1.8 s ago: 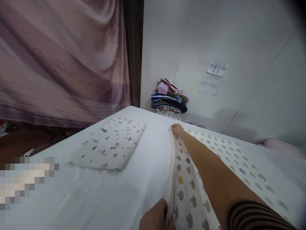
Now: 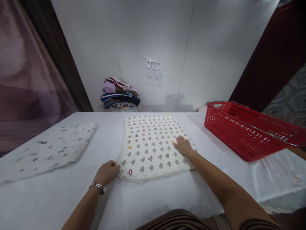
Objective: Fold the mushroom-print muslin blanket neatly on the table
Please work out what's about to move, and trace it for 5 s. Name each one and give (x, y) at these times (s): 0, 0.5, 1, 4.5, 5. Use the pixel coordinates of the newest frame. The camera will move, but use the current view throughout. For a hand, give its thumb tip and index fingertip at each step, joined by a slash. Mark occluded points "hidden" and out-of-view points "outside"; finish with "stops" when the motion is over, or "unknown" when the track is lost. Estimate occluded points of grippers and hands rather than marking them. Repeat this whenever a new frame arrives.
mushroom-print muslin blanket: (153, 141) (155, 141) (156, 142) (156, 96) (150, 119)
right hand: (175, 143)/(177, 137) (193, 146)/(195, 141) (198, 155)/(199, 151) (207, 60)/(203, 65) (190, 124)/(190, 123)

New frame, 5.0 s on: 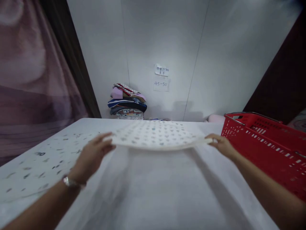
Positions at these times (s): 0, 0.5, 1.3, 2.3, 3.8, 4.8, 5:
mushroom-print muslin blanket: (158, 134) (159, 156) (162, 158) (162, 157) (161, 158) (159, 158) (158, 159)
left hand: (113, 152)/(112, 145) (99, 199)/(100, 190) (121, 202)/(120, 192) (154, 194)/(156, 192) (157, 199)/(160, 201) (160, 199)/(163, 199) (160, 198)/(165, 190)
right hand: (207, 142)/(206, 141) (212, 188)/(207, 185) (203, 198)/(195, 193) (174, 194)/(171, 191) (174, 200)/(171, 196) (178, 199)/(172, 191) (186, 196)/(178, 188)

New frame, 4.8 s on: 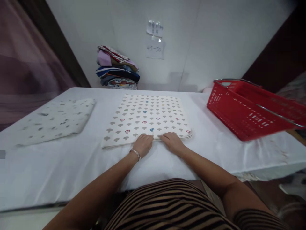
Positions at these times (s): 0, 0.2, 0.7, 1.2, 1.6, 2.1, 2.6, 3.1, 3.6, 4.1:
left hand: (151, 141)/(153, 141) (151, 140)/(155, 137) (151, 140)/(155, 138) (152, 141)/(156, 139) (153, 141)/(157, 139) (155, 141)/(158, 140) (158, 144)/(159, 142) (153, 142)/(155, 141) (120, 142)/(124, 139) (108, 149)/(117, 145)
right hand: (164, 140)/(160, 137) (170, 139)/(165, 135) (187, 136)/(183, 135) (189, 138)/(183, 137) (192, 138)/(185, 135) (191, 137)/(188, 135) (180, 142)/(175, 138) (160, 143)/(159, 143) (160, 143)/(159, 143) (159, 145)/(155, 144)

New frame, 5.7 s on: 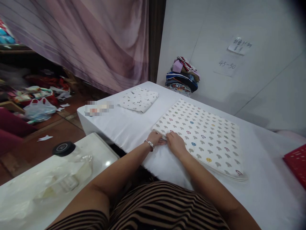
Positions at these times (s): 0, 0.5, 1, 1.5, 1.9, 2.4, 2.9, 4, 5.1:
right hand: (168, 138)/(167, 138) (165, 142)/(165, 140) (166, 142)/(164, 140) (167, 142)/(164, 139) (166, 142)/(164, 138) (166, 143)/(164, 139) (165, 142)/(161, 136) (165, 141)/(162, 136) (193, 156)/(188, 151)

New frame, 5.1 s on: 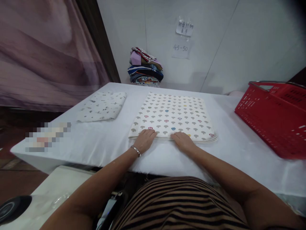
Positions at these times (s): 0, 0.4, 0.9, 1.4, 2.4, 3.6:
left hand: (152, 137)/(157, 135) (155, 137)/(158, 137) (156, 137)/(158, 139) (159, 137)/(161, 137) (160, 138)/(163, 136) (160, 138)/(165, 138)
right hand: (176, 140)/(171, 138) (177, 140)/(172, 137) (175, 140)/(172, 139) (175, 140)/(172, 139) (186, 140)/(184, 138) (208, 142)/(202, 139)

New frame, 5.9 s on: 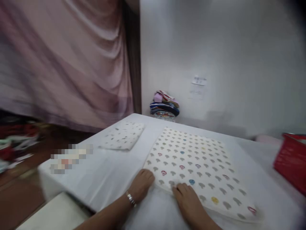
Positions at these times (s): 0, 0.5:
mushroom-print muslin blanket: (192, 162) (186, 158)

